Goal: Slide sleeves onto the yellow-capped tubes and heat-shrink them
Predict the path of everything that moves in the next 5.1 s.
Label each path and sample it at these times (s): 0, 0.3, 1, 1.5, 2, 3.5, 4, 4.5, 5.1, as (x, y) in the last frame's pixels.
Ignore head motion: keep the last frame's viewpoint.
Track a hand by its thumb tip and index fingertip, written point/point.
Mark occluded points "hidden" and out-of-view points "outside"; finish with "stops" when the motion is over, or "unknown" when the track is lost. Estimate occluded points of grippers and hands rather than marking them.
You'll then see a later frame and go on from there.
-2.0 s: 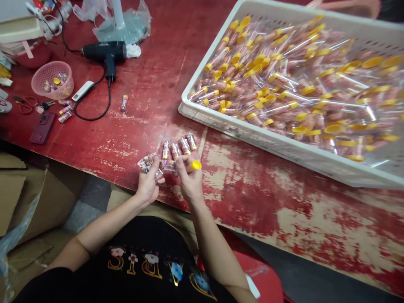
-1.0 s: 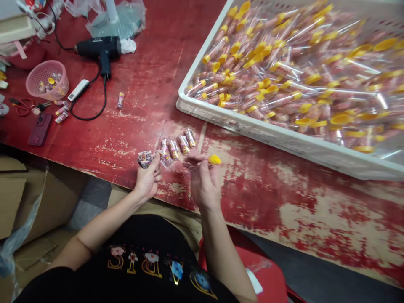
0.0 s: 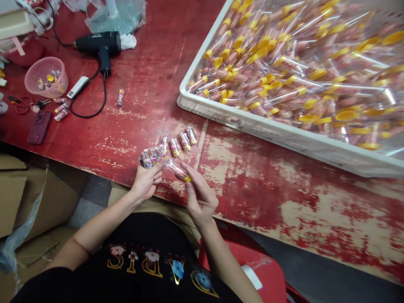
bunch of printed shrink sleeves: (150, 157) (153, 159) (158, 163) (151, 161) (157, 163) (149, 154) (145, 159) stops
clear yellow-capped tube: (178, 171) (174, 169) (183, 161) (189, 140) stops
clear yellow-capped tube: hidden hidden hidden hidden hidden (202, 144) (194, 152) (187, 163) (188, 171)
left hand: (172, 161)/(157, 165) (174, 164)/(160, 169) (175, 163)/(170, 164) (160, 155)/(163, 156) (162, 156)/(167, 156) (153, 148)/(159, 145) (150, 152)/(155, 149) (164, 154)/(159, 155) (160, 147)/(156, 155)
right hand: (184, 184)/(187, 168) (179, 183)/(180, 169) (197, 166)/(197, 162) (252, 102)/(249, 94) (198, 123)/(195, 125) (199, 138)/(195, 138) (186, 152)/(185, 149) (174, 157)/(175, 159) (183, 177)/(185, 166)

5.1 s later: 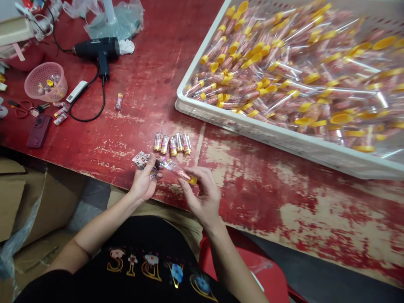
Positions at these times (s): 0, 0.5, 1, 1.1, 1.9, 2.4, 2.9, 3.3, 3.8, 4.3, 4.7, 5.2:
bunch of printed shrink sleeves: (145, 162) (147, 162) (146, 163) (145, 163) (150, 162) (156, 168) (161, 163) (150, 165) (146, 161) (142, 164) (144, 165) (146, 168)
clear yellow-capped tube: (186, 176) (196, 178) (197, 175) (195, 175) (182, 175) (181, 175) (191, 166) (192, 143) stops
clear yellow-capped tube: hidden hidden hidden hidden hidden hidden hidden (251, 114) (173, 166) (174, 171) (176, 185) (176, 184)
left hand: (158, 152)/(154, 159) (159, 151)/(158, 157) (166, 162)/(159, 161) (163, 160)/(157, 161) (170, 164)/(163, 160) (181, 174)/(171, 157) (179, 164)/(175, 155) (165, 161)/(161, 160) (162, 154)/(161, 156) (155, 154)/(151, 157) (154, 154)/(153, 157) (157, 158)/(154, 159)
right hand: (181, 181)/(183, 170) (191, 183)/(196, 172) (179, 170)/(185, 176) (178, 170)/(182, 176) (184, 187)/(184, 168) (187, 186)/(186, 175) (201, 172)/(201, 165) (237, 112)/(229, 109) (169, 163)/(173, 159) (172, 166)/(175, 153) (172, 185)/(175, 177) (170, 173)/(171, 173)

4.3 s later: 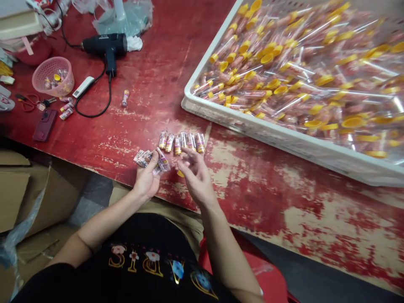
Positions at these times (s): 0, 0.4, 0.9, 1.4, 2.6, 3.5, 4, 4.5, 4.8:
bunch of printed shrink sleeves: (147, 160) (149, 162) (151, 164) (151, 164) (151, 167) (134, 151) (158, 141) (144, 141) (154, 152)
clear yellow-capped tube: (181, 167) (183, 181) (183, 180) (188, 173) (173, 171) (153, 137) (158, 129) stops
left hand: (161, 150)/(156, 153) (159, 151)/(158, 154) (162, 155)/(159, 156) (154, 154)/(155, 154) (175, 169)/(165, 157) (149, 148)/(142, 143) (157, 145)/(166, 133) (157, 141)/(155, 135) (162, 149)/(162, 149)
right hand: (177, 163)/(180, 151) (176, 182)/(180, 174) (175, 170)/(175, 170) (186, 169)/(182, 167) (181, 184)/(183, 172) (162, 146)/(159, 140) (172, 141)/(176, 126) (243, 81)/(249, 88) (198, 142)/(203, 139)

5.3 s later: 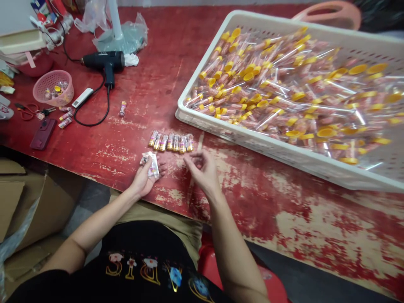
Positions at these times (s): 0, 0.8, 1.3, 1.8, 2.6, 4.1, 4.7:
bunch of printed shrink sleeves: (150, 164) (154, 171) (151, 169) (151, 168) (153, 169) (160, 168) (163, 166)
clear yellow-capped tube: (196, 159) (178, 176) (181, 181) (189, 184) (183, 182) (203, 144) (203, 144)
left hand: (156, 158)/(160, 157) (169, 170)/(163, 171) (165, 162)/(160, 169) (166, 163)/(161, 166) (169, 163)/(164, 167) (171, 162)/(173, 162) (175, 162)/(168, 163)
right hand: (178, 160)/(184, 158) (168, 174)/(170, 172) (178, 177)/(180, 163) (177, 180)/(180, 171) (182, 187)/(184, 178) (174, 173)/(171, 174) (184, 170)/(185, 179)

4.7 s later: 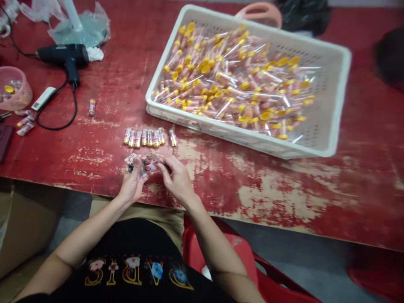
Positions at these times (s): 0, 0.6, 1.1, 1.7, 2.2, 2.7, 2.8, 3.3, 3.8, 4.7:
bunch of printed shrink sleeves: (138, 165) (131, 166) (132, 167) (132, 168) (132, 169) (134, 169) (134, 169) (129, 158) (111, 147) (93, 152)
clear yellow-capped tube: hidden (215, 127) (166, 174) (153, 172) (152, 171) (182, 154) (192, 146) (177, 138) hidden hidden
left hand: (148, 160)/(144, 161) (140, 155)/(138, 161) (145, 160)/(142, 164) (152, 170)/(145, 169) (153, 172)/(147, 159) (142, 162)/(143, 159) (140, 163)/(142, 160) (135, 154)/(136, 151) (114, 143)/(117, 139) (96, 147)/(98, 145)
right hand: (159, 166)/(161, 174) (202, 129)/(208, 118) (161, 178)/(163, 167) (159, 185)/(158, 173) (158, 184)/(157, 176) (188, 160)/(188, 157) (195, 152)/(194, 149) (176, 147)/(176, 137) (158, 142)/(155, 131) (175, 129)/(174, 117)

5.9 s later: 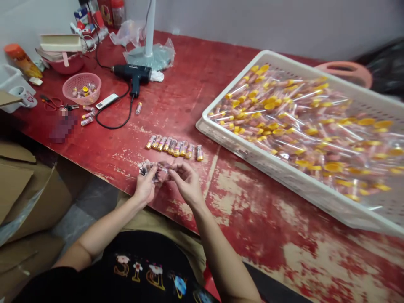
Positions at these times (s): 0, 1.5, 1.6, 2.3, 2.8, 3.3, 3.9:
bunch of printed shrink sleeves: (147, 170) hidden hidden (170, 173) (176, 174) (172, 172) (176, 173)
clear yellow-capped tube: (169, 168) (188, 176) (188, 172) (190, 175) (194, 174) hidden hidden
right hand: (169, 168)/(171, 169) (191, 182)/(192, 172) (191, 183)/(192, 173) (194, 187)/(199, 179) (207, 180)/(206, 177) (192, 171)/(193, 170) (253, 121)/(258, 120)

